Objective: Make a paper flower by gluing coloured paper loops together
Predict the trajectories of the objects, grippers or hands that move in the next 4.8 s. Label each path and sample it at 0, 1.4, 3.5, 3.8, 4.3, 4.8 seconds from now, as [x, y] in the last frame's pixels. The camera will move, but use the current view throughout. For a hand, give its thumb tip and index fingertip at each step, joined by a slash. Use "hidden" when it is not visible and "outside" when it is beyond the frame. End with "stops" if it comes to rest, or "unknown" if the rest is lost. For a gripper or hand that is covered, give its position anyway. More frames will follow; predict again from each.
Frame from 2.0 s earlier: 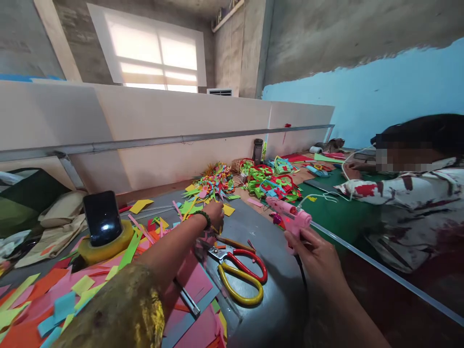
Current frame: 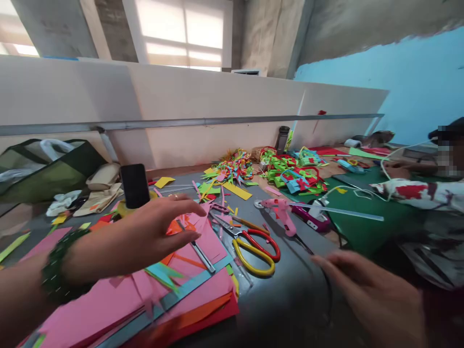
blue and yellow paper flower: hidden [133, 241] [140, 242] [140, 248] [137, 253] hidden
left hand: [200, 233]/[210, 215] [119, 248]/[119, 229] unknown
right hand: [314, 256]/[321, 263] [149, 261]/[146, 235] [123, 283]/[147, 285] [126, 284]/[145, 282] [134, 322]/[139, 316] [202, 260]/[203, 258]

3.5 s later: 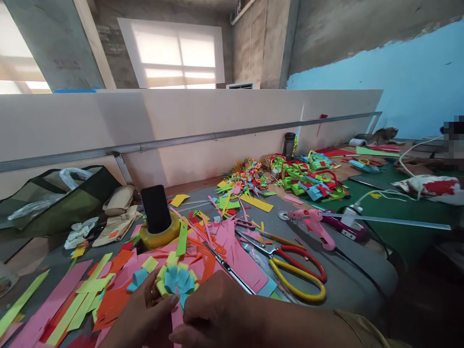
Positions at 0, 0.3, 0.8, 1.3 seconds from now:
blue and yellow paper flower: [177, 279] [174, 285] [174, 293] hidden
right hand: [172, 338]/[197, 336] [174, 338]/[193, 332] outside [245, 293]/[244, 289]

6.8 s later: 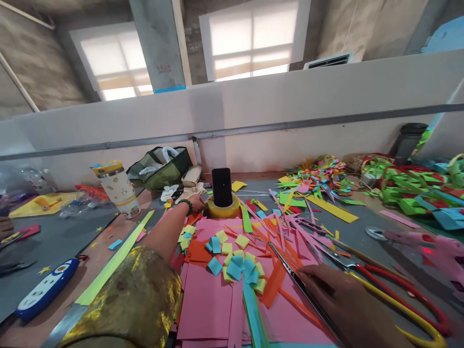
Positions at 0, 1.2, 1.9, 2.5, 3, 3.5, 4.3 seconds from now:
small green paper piece: hidden [252, 229] [246, 236] [249, 241] [249, 223] [248, 222] [252, 225]
silver and black pen: [301, 285] [306, 295] stops
left hand: [209, 202]/[206, 202] [253, 231]/[251, 234] [250, 227]/[253, 241] [258, 241]/[253, 242] [257, 230]/[260, 226] [256, 227]/[256, 230] [252, 219]/[247, 227]
right hand: [301, 274]/[295, 275] [256, 226]/[261, 227] [252, 234]/[247, 231] [250, 236]/[251, 239] [256, 223]/[258, 224] [254, 227]/[260, 234] [253, 228]/[258, 239]

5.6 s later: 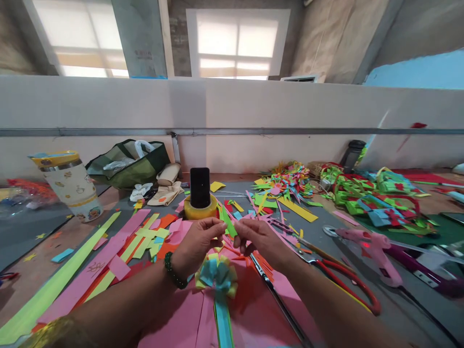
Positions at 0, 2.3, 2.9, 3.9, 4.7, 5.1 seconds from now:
scissors with red and yellow handles: [321, 265] [316, 275] [295, 277] [299, 282] stops
small green paper piece: [230, 226] [233, 230] [231, 228] [230, 231] [236, 238] [239, 242]
left hand: [232, 224]/[225, 234] [235, 232]/[230, 234] [237, 233]/[231, 234] [241, 237]/[237, 241] [242, 239]/[239, 244] [244, 240]/[236, 246]
right hand: [232, 224]/[235, 241] [307, 303]/[290, 254] [295, 302]/[286, 260] [293, 300]/[288, 269] [300, 296]/[291, 268] [298, 300]/[292, 274]

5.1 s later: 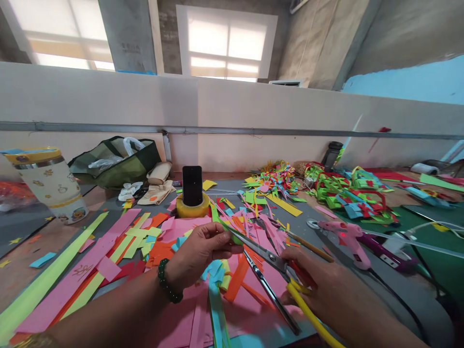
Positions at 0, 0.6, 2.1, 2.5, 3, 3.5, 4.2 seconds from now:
scissors with red and yellow handles: [288, 272] [286, 272] [283, 245] [266, 244] [269, 251] [276, 265] [286, 283]
small green paper piece: [233, 235] [235, 239] [241, 247] [242, 254] [242, 256] [236, 246] [230, 239]
left hand: [238, 232]/[230, 239] [237, 235]/[230, 241] [246, 244]/[240, 252] [251, 264]/[252, 247] [250, 255]/[245, 261] [244, 246]/[237, 254] [245, 249]/[242, 256]
right hand: [286, 285]/[280, 263] [285, 285]/[278, 266] [264, 263]/[272, 238] [250, 266]/[259, 265] [251, 267]/[256, 242] unknown

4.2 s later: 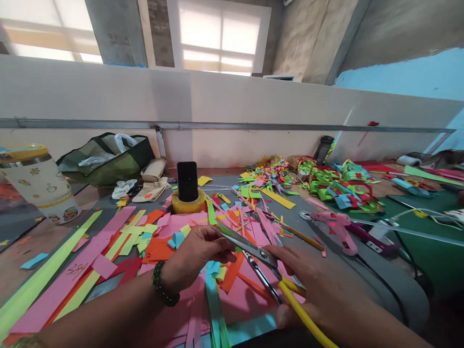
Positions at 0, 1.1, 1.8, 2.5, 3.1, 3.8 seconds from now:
scissors with red and yellow handles: [279, 271] [283, 238] [298, 247] stops
small green paper piece: [225, 231] [228, 231] [233, 240] [239, 242] [238, 242] [232, 239]
left hand: [240, 240]/[237, 247] [231, 227]/[228, 237] [244, 243]/[234, 248] [241, 242]/[242, 250] [239, 239]/[244, 252] [234, 247]/[233, 250]
right hand: [274, 296]/[261, 250] [287, 243]/[281, 229] [235, 248]/[245, 248] [243, 251]/[249, 243] [245, 254]/[251, 244] [233, 246]/[242, 243]

